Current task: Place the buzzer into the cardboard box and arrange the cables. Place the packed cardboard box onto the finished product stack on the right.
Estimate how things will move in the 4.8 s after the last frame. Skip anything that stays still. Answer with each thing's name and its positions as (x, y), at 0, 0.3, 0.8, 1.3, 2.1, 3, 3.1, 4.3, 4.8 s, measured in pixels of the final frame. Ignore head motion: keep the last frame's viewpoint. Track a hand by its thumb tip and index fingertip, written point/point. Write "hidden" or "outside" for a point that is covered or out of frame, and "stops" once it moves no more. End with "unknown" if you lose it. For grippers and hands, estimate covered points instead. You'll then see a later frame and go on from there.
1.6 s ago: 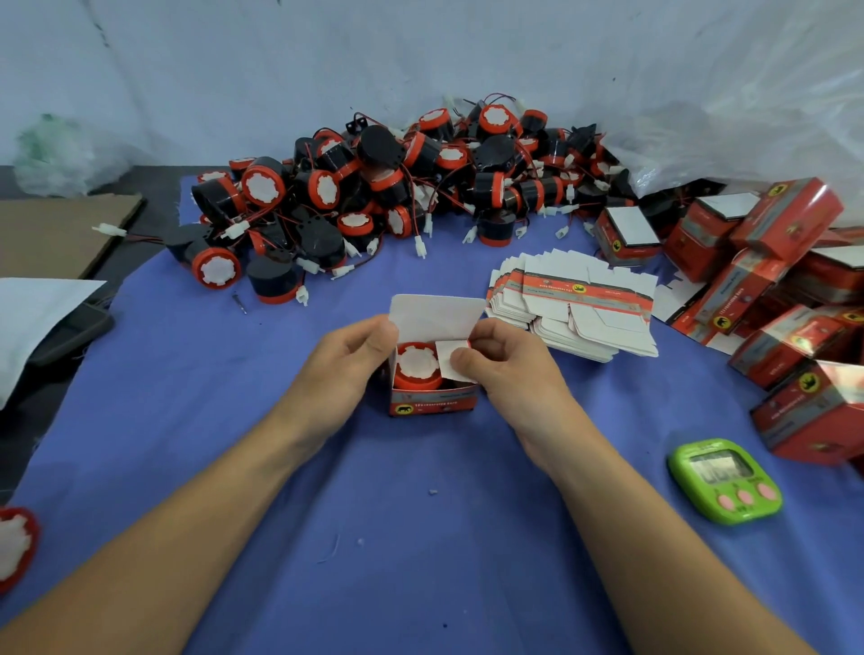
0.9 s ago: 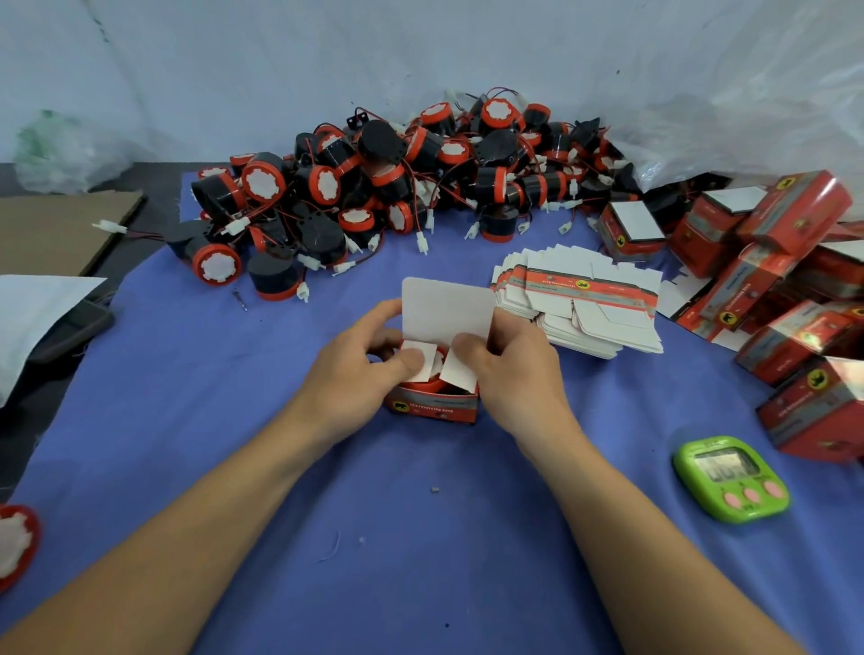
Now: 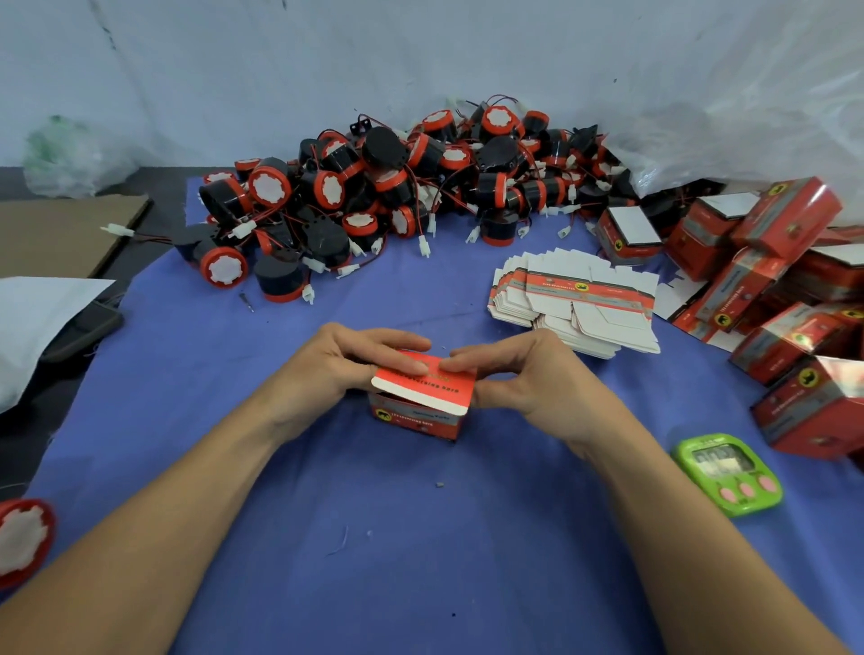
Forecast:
red cardboard box: (423, 396) (432, 385) (435, 382) (438, 381) (442, 373) (452, 372) (450, 372) (551, 343) (768, 335)
left hand: (393, 378)/(424, 367) (401, 375)/(431, 362) (417, 397)/(432, 359) (413, 371)/(434, 347) (414, 372)/(425, 350) (429, 394)/(441, 360) (427, 400)/(455, 361) (569, 353)/(546, 285) (807, 339)/(781, 338)
right hand: (461, 398)/(442, 364) (487, 364)/(457, 355) (456, 401)/(449, 355) (455, 376)/(450, 345) (459, 370)/(458, 346) (463, 360)/(453, 348) (472, 365)/(456, 346) (557, 396)/(552, 332) (784, 373)/(765, 365)

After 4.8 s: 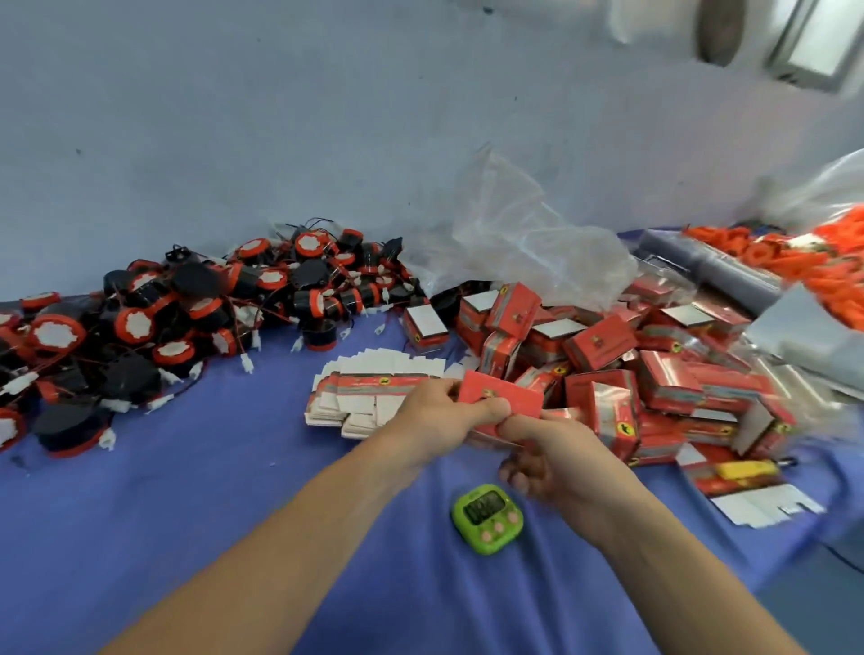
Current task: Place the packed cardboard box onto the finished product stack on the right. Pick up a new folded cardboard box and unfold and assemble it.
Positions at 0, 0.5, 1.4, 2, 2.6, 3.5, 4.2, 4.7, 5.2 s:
red cardboard box: (499, 402) (655, 304) (655, 304) hidden hidden hidden hidden hidden hidden
red cardboard box: hidden (384, 387) (358, 362) (220, 436) (222, 406) (253, 421) (222, 453) (207, 458) (216, 466)
flat red and white box blank: hidden hidden (396, 340) (352, 410) stops
left hand: (506, 406)/(493, 408) (425, 405)/(420, 384) (363, 373)/(333, 314) (193, 431)/(212, 417) (210, 403)/(237, 409) (224, 462)/(253, 415) (205, 443)/(206, 380) (174, 446)/(190, 426) (177, 455)/(199, 436)
right hand: (494, 435)/(485, 430) (469, 391)/(463, 389) (411, 344)/(405, 369) (284, 437)/(313, 362) (252, 477)/(217, 432) (225, 473)/(246, 410) (233, 461)/(224, 472) (245, 457)/(242, 468) (242, 452)/(242, 431)

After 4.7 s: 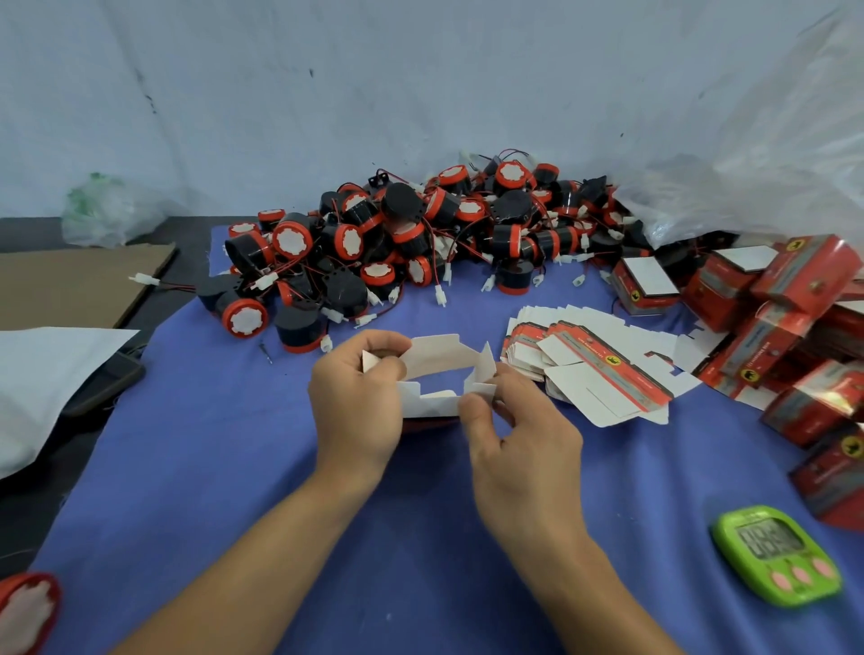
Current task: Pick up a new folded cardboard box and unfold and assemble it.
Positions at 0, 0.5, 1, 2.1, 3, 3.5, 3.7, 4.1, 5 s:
red cardboard box: (429, 385) (433, 395) (462, 382) (446, 381) (450, 400) (454, 400) (459, 402) (456, 408) (453, 415)
left hand: (395, 365)/(418, 348) (397, 375)/(417, 360) (437, 367)/(452, 349) (419, 368)/(451, 346) (430, 392)/(453, 364) (407, 350)/(437, 332) (436, 367)/(448, 330) (434, 388)/(463, 357) (428, 363)/(456, 349)
right hand: (468, 394)/(467, 406) (464, 387)/(460, 364) (488, 383)/(491, 365) (488, 368)/(476, 332) (482, 377)/(465, 367) (486, 380)/(483, 359) (493, 382)/(485, 359) (489, 379)/(478, 352) (483, 371)/(457, 378)

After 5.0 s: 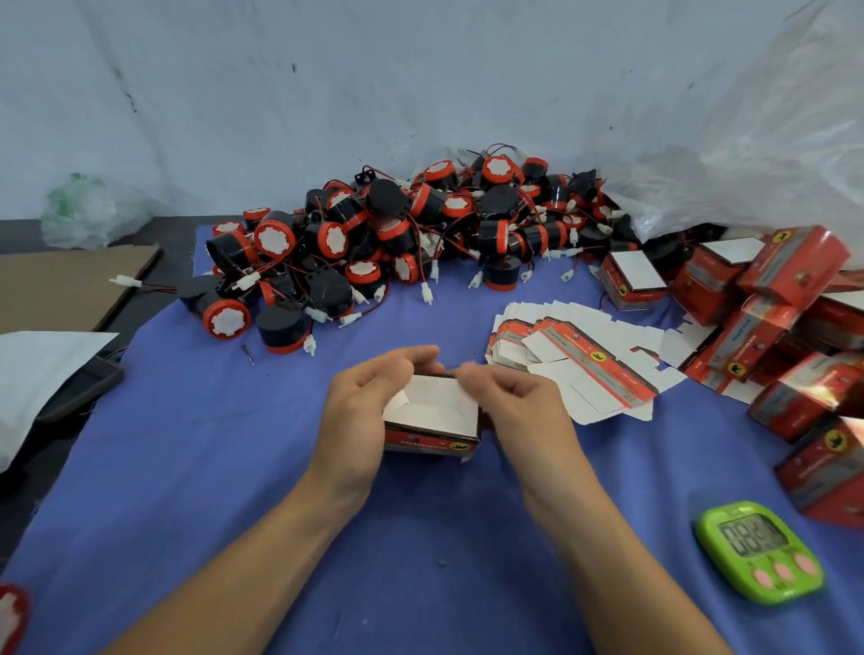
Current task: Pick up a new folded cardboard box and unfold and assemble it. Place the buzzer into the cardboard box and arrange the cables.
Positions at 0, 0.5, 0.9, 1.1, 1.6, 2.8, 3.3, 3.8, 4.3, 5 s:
red cardboard box: (432, 415) (426, 370) (378, 372) (332, 359) (228, 333) (398, 374) (399, 385) (411, 412) (435, 410) (441, 413)
red and black wired buzzer: (281, 328) (281, 328) (281, 328) (281, 326) (283, 320) (443, 437) (489, 410) (444, 364) (435, 389) (425, 408)
red and black wired buzzer: hidden hidden hidden hidden hidden hidden (565, 360) hidden hidden (537, 399)
left hand: (406, 362)/(436, 348) (373, 341)/(384, 309) (348, 366)/(352, 343) (294, 354)/(287, 320) (189, 337)/(164, 318) (378, 354)/(380, 354) (375, 363)/(381, 365) (381, 355)/(403, 356) (409, 361)/(432, 374) (386, 380)/(390, 403)
right hand: (461, 370)/(436, 377) (468, 423)/(441, 365) (439, 396)/(436, 350) (429, 379)/(410, 348) (289, 338)/(265, 297) (447, 406)/(443, 417) (506, 380)/(490, 366) (447, 405)/(453, 329) (463, 419)/(441, 350) (518, 424)/(520, 399)

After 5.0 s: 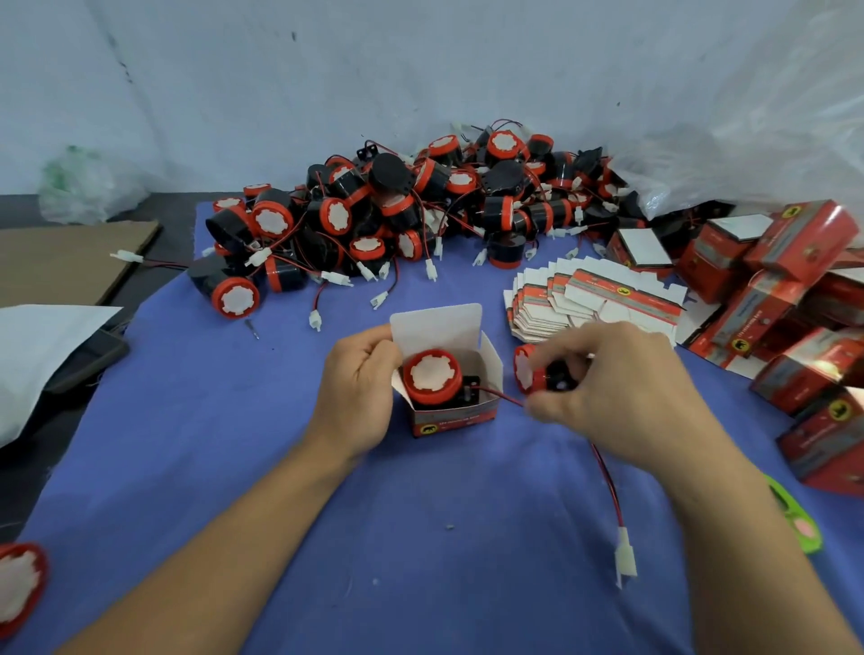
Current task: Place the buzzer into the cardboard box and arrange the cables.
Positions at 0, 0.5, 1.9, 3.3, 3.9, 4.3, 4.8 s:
red cardboard box: (447, 385) (429, 390) (443, 372) stops
red and black wired buzzer: (433, 377) (414, 383) (437, 375) (430, 368) stops
red and black wired buzzer: (544, 369) hidden (577, 361) stops
left hand: (393, 352)/(397, 374) (385, 344)/(385, 369) (451, 368)/(433, 297) (475, 363)/(430, 334) (457, 370)/(440, 348) (467, 366)/(435, 347) (465, 359)/(428, 334)
right hand: (525, 394)/(527, 370) (512, 353)/(500, 361) (488, 358)/(482, 375) (475, 366)/(478, 344) (477, 378)/(471, 405) (527, 341)/(510, 313) (471, 362)/(460, 336)

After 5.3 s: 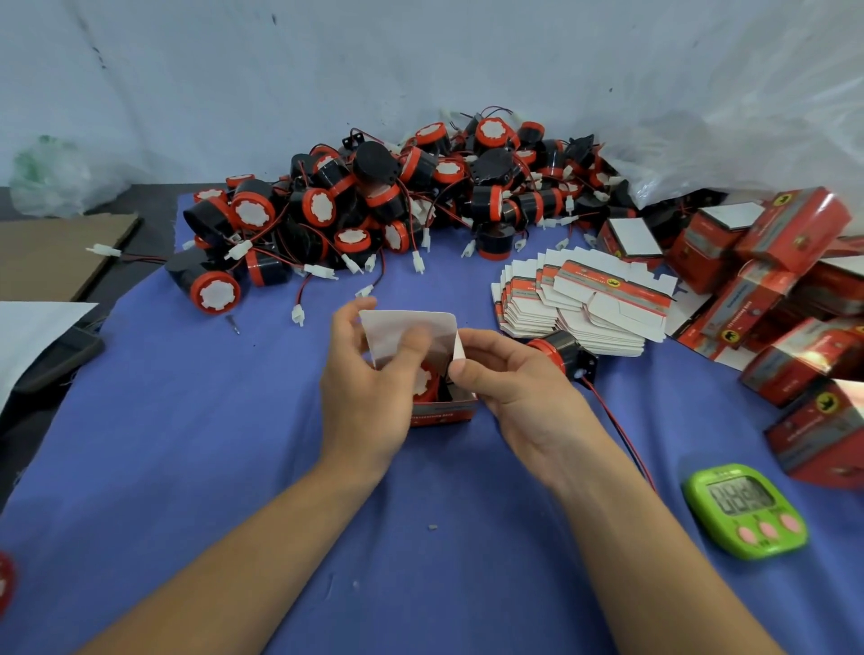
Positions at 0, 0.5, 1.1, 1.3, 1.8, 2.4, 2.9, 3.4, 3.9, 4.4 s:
red cardboard box: (425, 370) (429, 392) (444, 379) (442, 381) (441, 388) (447, 400) (450, 409) (455, 408) (454, 413) (461, 414)
left hand: (418, 325)/(391, 309) (369, 309)/(428, 316) (405, 331)/(435, 344) (404, 333)/(440, 330) (442, 376)/(448, 349) (453, 379)/(456, 341) (432, 401)/(463, 356) (430, 423)/(441, 382) (430, 413)/(451, 378) (424, 426)/(448, 391)
right hand: (446, 368)/(443, 340) (431, 389)/(433, 352) (466, 365)/(446, 354) (459, 363)/(446, 349) (462, 366)/(437, 353) (468, 375)/(447, 358) (459, 405)/(453, 383) (462, 425)/(456, 394) (464, 413)/(454, 390) (482, 391)/(457, 387)

